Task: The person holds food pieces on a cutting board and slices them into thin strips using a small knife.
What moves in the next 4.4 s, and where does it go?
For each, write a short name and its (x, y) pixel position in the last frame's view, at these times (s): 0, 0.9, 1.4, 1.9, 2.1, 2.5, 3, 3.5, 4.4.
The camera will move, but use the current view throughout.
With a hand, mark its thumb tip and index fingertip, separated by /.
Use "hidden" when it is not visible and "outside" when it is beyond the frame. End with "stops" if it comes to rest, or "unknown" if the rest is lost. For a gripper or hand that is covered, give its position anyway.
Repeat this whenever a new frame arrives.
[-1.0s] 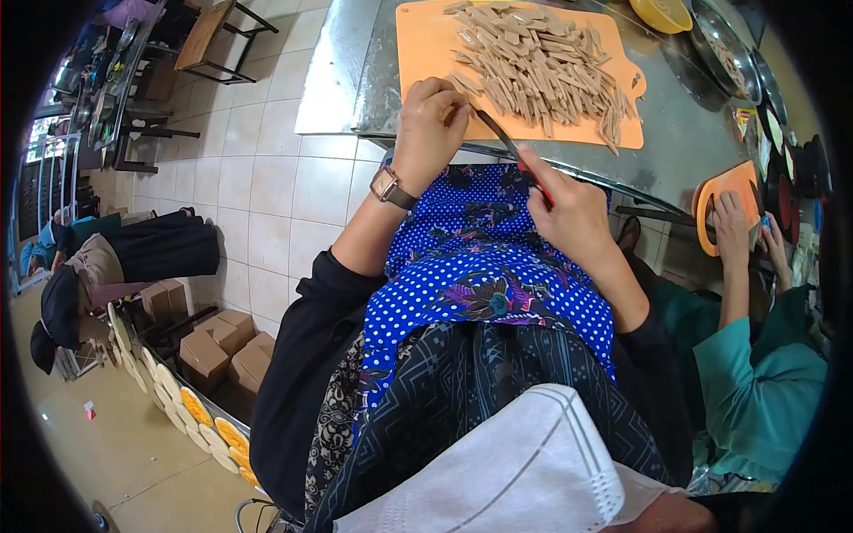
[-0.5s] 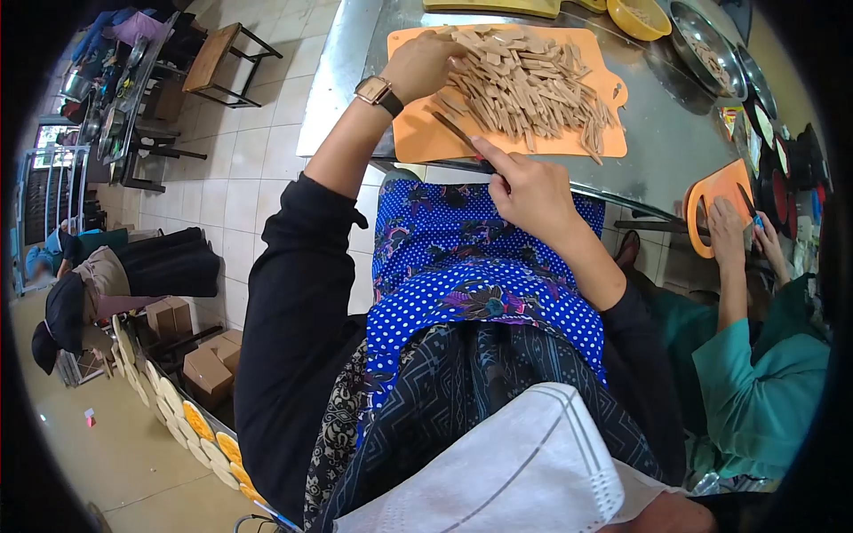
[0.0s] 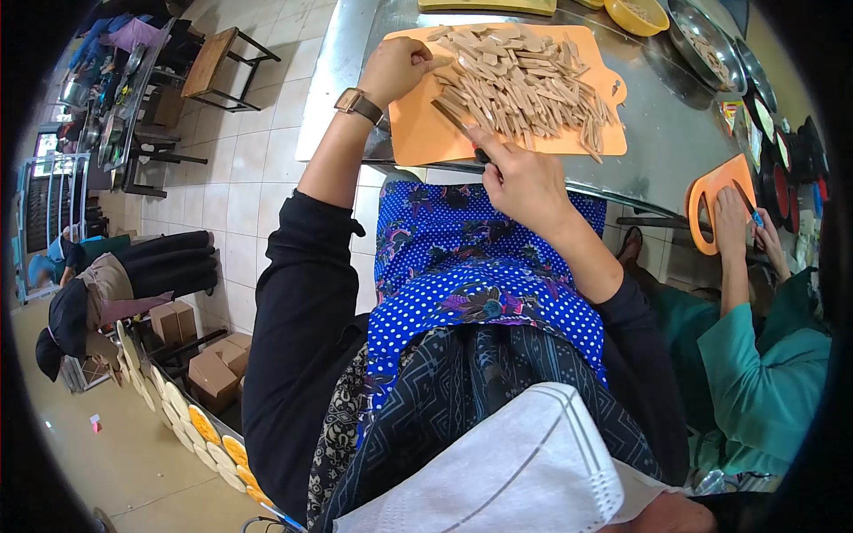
small knife with red and black handle: (471, 137) (482, 127) (481, 128) (483, 124) (481, 113) (481, 132) (472, 140) (462, 143) (458, 147)
beige food strip: (439, 61) (439, 76) (441, 90) (449, 95) (449, 102) (437, 116) (441, 131) stops
left hand: (432, 64)/(424, 59) (425, 88)/(440, 72) (432, 99)/(442, 81) (446, 108)/(441, 86) (443, 112)/(444, 93) (435, 126)/(440, 120) (436, 128)/(434, 122) stops
right hand: (492, 170)/(474, 129) (502, 159)/(487, 119) (500, 159)/(485, 118) (502, 153)/(487, 110) (502, 143)/(484, 103) (509, 160)/(492, 117) (498, 178)/(478, 133) (482, 179)/(462, 134) (478, 178)/(456, 136)

